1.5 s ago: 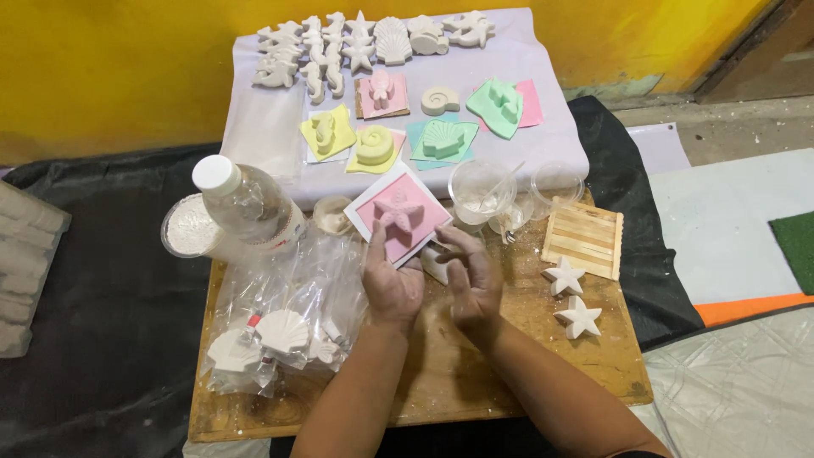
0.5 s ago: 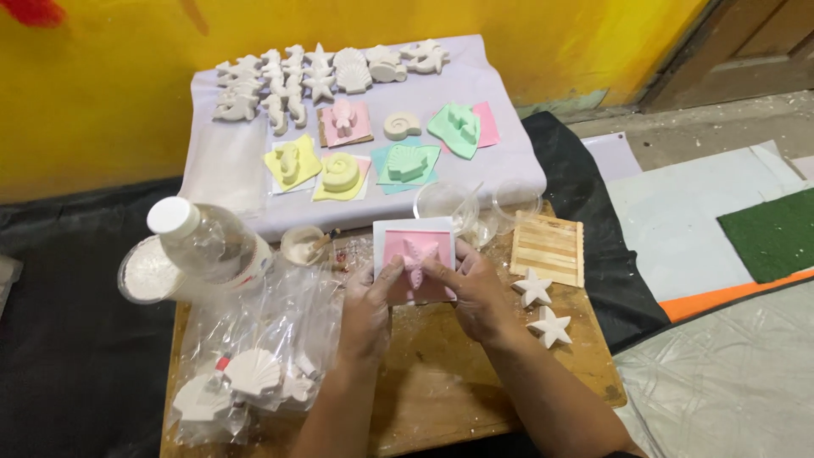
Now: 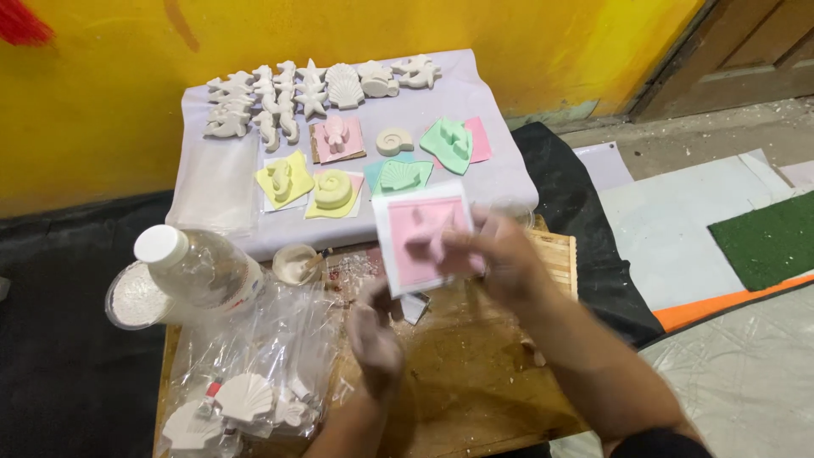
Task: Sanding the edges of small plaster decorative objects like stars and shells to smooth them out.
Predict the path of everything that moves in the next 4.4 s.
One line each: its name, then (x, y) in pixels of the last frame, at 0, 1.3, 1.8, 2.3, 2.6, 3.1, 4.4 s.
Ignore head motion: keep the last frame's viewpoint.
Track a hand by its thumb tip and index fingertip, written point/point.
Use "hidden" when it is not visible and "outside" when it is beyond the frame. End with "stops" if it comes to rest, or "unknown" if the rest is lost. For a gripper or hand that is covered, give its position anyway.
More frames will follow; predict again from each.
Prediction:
pink starfish mold on white card: (427, 238) (445, 94) (453, 79) (450, 93) (450, 95) (443, 97) (444, 104)
left hand: (364, 309)/(399, 285) (466, 308)/(458, 307) (467, 306)/(458, 304) (465, 305)/(459, 301) (466, 306)/(457, 302) (462, 304)/(456, 305) (460, 300)/(454, 302)
right hand: (442, 238)/(431, 221) (446, 85)/(448, 83) (455, 67)/(460, 66) (449, 86)/(451, 87) (447, 92)/(451, 93) (448, 101)/(464, 88) (408, 89)/(420, 65)

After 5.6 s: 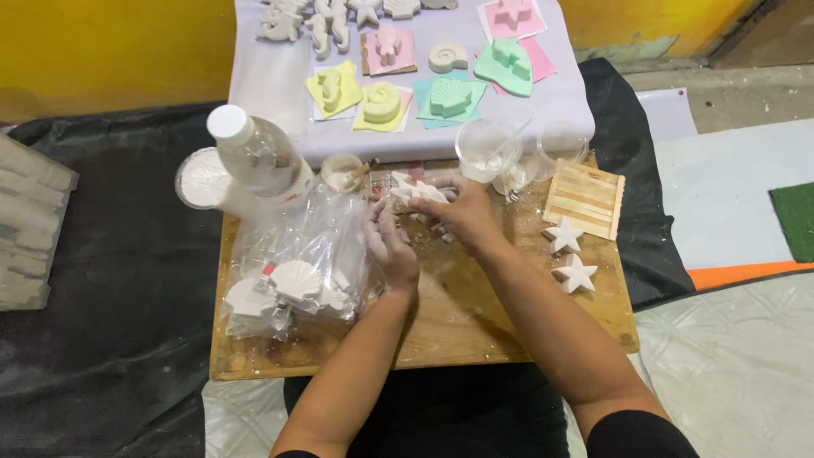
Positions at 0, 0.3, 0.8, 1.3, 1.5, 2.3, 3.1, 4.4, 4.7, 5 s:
white plaster dolphin: (418, 192) (398, 184) (399, 188) (400, 199) (383, 208) (389, 207) (407, 219) (421, 228) stops
white plaster dolphin: (412, 201) (393, 193) (389, 190) (399, 185) stops
folded gray-green sandpaper: (440, 222) (440, 222) (440, 222) (440, 222) (437, 213) (436, 210) (437, 199) (442, 201) (457, 188) (450, 196)
left hand: (384, 215)/(385, 206) (387, 211)/(373, 200) (388, 205)/(378, 196) (384, 205)/(383, 199) (361, 209)/(382, 193) (372, 209)/(388, 189) (393, 210)/(413, 185) (405, 216)/(411, 199) (404, 221)/(415, 202) (409, 221)/(420, 201)
right hand: (411, 203)/(429, 188) (392, 187)/(402, 175) (395, 196)/(408, 171) (429, 224)/(421, 193) (443, 202)/(442, 190) (442, 239)/(441, 201) (424, 201)/(437, 215) (431, 201)/(445, 211) (447, 186)/(461, 204) (433, 200)/(451, 209)

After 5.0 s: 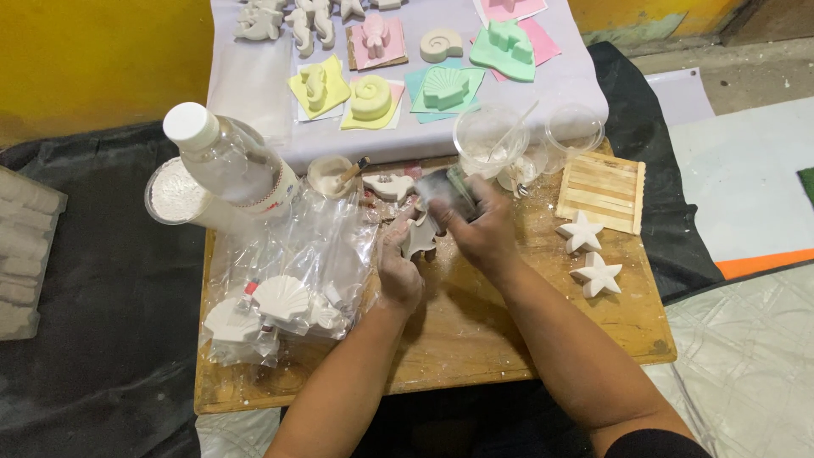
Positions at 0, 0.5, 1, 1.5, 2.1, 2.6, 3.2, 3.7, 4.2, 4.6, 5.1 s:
white plaster dolphin: (421, 234) (421, 237) (404, 223) (423, 232) (431, 230) (429, 232) (431, 225) (420, 213) stops
folded gray-green sandpaper: (446, 195) (445, 199) (430, 217) (425, 245) stops
left hand: (402, 226)/(414, 203) (395, 226)/(402, 211) (389, 230)/(407, 193) (407, 231)/(429, 204) (412, 231)/(438, 207) (413, 235)/(435, 219) (413, 230)/(432, 194) (406, 227)/(413, 194) (399, 225)/(404, 199) stops
right hand: (427, 200)/(449, 210) (427, 211)/(443, 211) (432, 229)/(437, 203) (419, 228)/(429, 192) (449, 186)/(443, 204) (423, 217)/(436, 190) (454, 182)/(440, 184) (442, 205)/(446, 190) (426, 280)/(450, 281) (425, 267)/(450, 273) (430, 205)/(439, 200)

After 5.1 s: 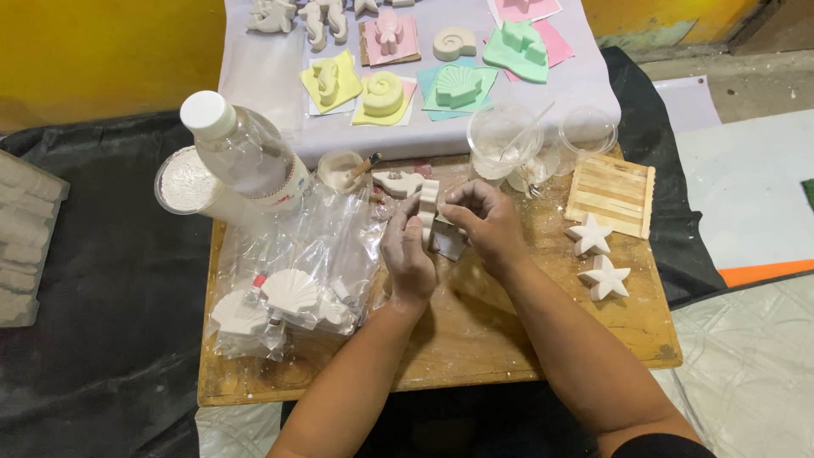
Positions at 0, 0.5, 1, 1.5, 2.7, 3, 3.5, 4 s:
white plaster dolphin: (427, 211) (411, 210) (397, 207) (413, 210) (416, 211) (416, 213) (413, 211) (416, 219)
folded gray-green sandpaper: (448, 238) (448, 238) (448, 208) (403, 232) (425, 233) (453, 200) (438, 197) (422, 208)
left hand: (410, 219)/(418, 195) (400, 220)/(402, 194) (387, 219)/(384, 192) (404, 215)/(400, 184) (408, 219)/(403, 187) (398, 218)/(411, 196) (382, 207)/(406, 198) (397, 204)/(422, 200)
right hand: (441, 203)/(449, 198) (455, 209)/(455, 200) (447, 228)/(459, 211) (441, 216)/(437, 216) (442, 217)/(445, 225) (462, 202)/(472, 203) (448, 197)/(462, 204) (439, 207)/(451, 206)

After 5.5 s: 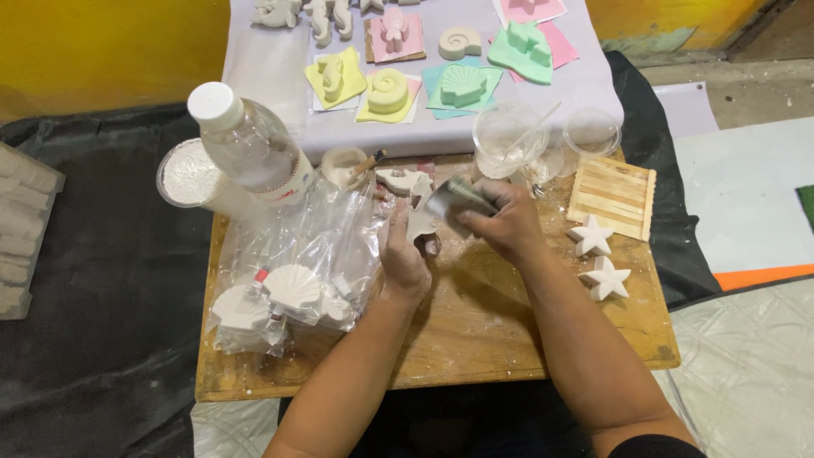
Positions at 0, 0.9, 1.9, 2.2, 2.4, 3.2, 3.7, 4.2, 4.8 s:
white plaster dolphin: (421, 214) (421, 210) (435, 217) (435, 221) (439, 218) (443, 219) (413, 209) stops
folded gray-green sandpaper: (459, 204) (468, 187) (468, 188) (466, 189) (479, 179) (480, 181) (463, 188) (461, 191) (453, 194)
left hand: (404, 201)/(423, 191) (407, 208)/(424, 201) (419, 209)/(437, 207) (423, 212)/(444, 207) (422, 209)/(443, 198) (431, 211)/(451, 202) (389, 211)/(401, 191) (394, 206)/(409, 192) (386, 200)/(404, 191)
right hand: (453, 216)/(461, 205) (460, 198)/(468, 199) (457, 189)/(468, 202) (460, 193)/(477, 201) (467, 176)/(482, 194) (468, 185)/(484, 199) (472, 198)/(473, 154) (429, 216)/(444, 193) (436, 215)/(434, 209)

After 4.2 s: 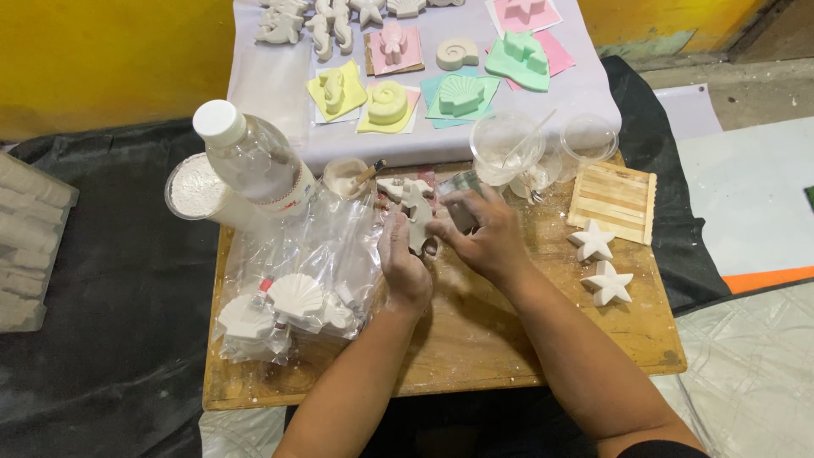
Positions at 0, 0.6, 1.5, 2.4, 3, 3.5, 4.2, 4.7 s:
folded gray-green sandpaper: (459, 200) (452, 203) (462, 195) (473, 190) (464, 203) (454, 209) (455, 208) (461, 201)
left hand: (395, 216)/(409, 201) (386, 210)/(404, 201) (402, 217)/(423, 223) (404, 208)/(432, 216) (387, 211)/(414, 206) (387, 212)/(407, 208) (393, 219)/(412, 217) (396, 211)/(424, 208)
right hand: (428, 224)/(443, 202) (435, 224)/(434, 218) (430, 225)/(450, 204) (444, 210)/(456, 198) (460, 210)/(482, 172) (443, 216)/(455, 217) (445, 213)/(458, 215) (452, 206)/(464, 209)

